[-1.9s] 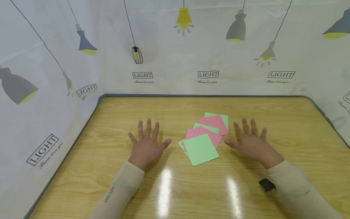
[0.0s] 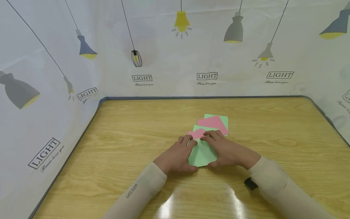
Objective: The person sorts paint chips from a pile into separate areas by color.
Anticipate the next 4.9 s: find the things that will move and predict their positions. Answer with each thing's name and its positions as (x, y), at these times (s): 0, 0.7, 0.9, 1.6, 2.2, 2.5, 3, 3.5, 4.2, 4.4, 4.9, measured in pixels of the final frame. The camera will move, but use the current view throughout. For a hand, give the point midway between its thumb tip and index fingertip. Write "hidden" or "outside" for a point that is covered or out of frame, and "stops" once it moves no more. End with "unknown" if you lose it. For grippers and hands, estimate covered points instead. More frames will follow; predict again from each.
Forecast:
green paint chip: (202, 152) (233, 170) (241, 177) (245, 179) stops
pink paint chip: (199, 136) (199, 136) (199, 136) (199, 136) (199, 136) (203, 146) (199, 145) (198, 145) (199, 145) (198, 144) (188, 153)
left hand: (196, 153) (222, 172) (229, 179) (233, 180) (213, 158) (198, 147) (196, 147) (196, 147) (196, 148) (196, 148) (185, 156)
right hand: (203, 150) (232, 170) (237, 178) (243, 181) (228, 163) (209, 149) (202, 147) (201, 146) (201, 147) (200, 147) (192, 157)

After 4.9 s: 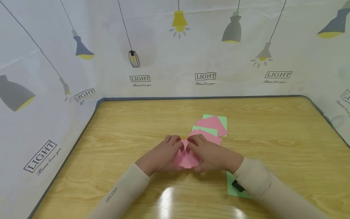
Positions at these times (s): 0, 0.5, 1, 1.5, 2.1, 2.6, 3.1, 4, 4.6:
pink paint chip: (186, 155) (166, 171) (159, 174) stops
left hand: (184, 157) (165, 172) (160, 174) (160, 173) (186, 145) (199, 142) stops
right hand: (190, 158) (169, 172) (164, 175) (165, 174) (190, 148) (201, 144) stops

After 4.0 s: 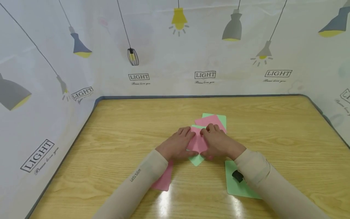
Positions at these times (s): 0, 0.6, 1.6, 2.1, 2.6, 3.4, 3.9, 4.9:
pink paint chip: (197, 141) (198, 142) (171, 162) (160, 173) (159, 174) (156, 171) stops
green paint chip: (196, 158) (196, 158) (196, 158) (196, 158) (196, 158) (196, 158) (200, 147) (198, 148)
left hand: (195, 141) (198, 141) (170, 163) (158, 173) (158, 172) (179, 151) (197, 149) (196, 151)
right hand: (200, 142) (199, 142) (174, 163) (162, 173) (162, 173) (186, 154) (197, 147) (197, 147)

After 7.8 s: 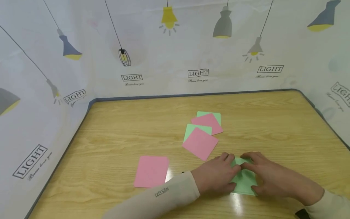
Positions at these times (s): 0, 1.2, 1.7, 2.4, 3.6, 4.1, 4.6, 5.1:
green paint chip: (242, 176) (233, 175) stops
pink paint chip: (200, 144) (200, 144) (195, 146) (195, 145) (198, 145) (190, 147) (169, 156) (155, 168)
left hand: (232, 174) (202, 140) (201, 140) (199, 143) (201, 142) (193, 147) (171, 155) (158, 167)
right hand: (241, 175) (220, 156) (199, 146) (202, 145) (203, 144) (193, 148) (172, 155) (158, 167)

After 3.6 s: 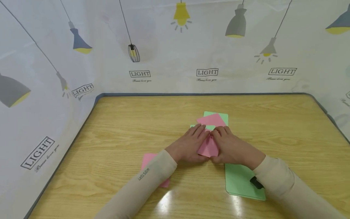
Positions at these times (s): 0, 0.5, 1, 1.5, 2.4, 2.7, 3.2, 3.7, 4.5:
pink paint chip: (208, 145) (200, 147) (177, 156) (162, 166) (160, 168) (157, 166) stops
green paint chip: (207, 128) (207, 128) (207, 128) (207, 128) (207, 128) (207, 128) (207, 128) (202, 137) (202, 139)
left hand: (208, 143) (200, 147) (178, 154) (164, 166) (163, 161) (174, 148) (198, 143) stops
right hand: (210, 144) (200, 149) (179, 155) (164, 166) (168, 165) (185, 153) (203, 142) stops

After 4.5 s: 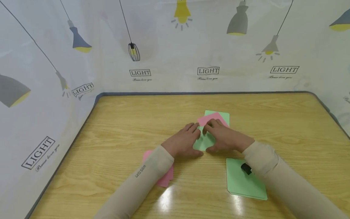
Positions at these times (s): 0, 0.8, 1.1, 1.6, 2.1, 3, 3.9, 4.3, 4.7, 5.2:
green paint chip: (203, 139) (204, 143) (212, 147) (244, 169) (249, 178) (245, 176) stops
pink paint chip: (214, 120) (214, 120) (214, 120) (214, 120) (214, 120) (214, 120) (214, 127) (214, 129) (213, 130) (213, 132)
green paint chip: (223, 116) (223, 116) (223, 116) (223, 116) (223, 116) (223, 116) (223, 116) (215, 115) stops
left hand: (200, 143) (201, 145) (206, 148) (232, 168) (238, 173) (229, 161) (208, 133) (208, 131) (208, 131) (206, 134)
right hand: (204, 140) (205, 143) (213, 147) (237, 168) (243, 175) (238, 162) (212, 129) (212, 131) stops

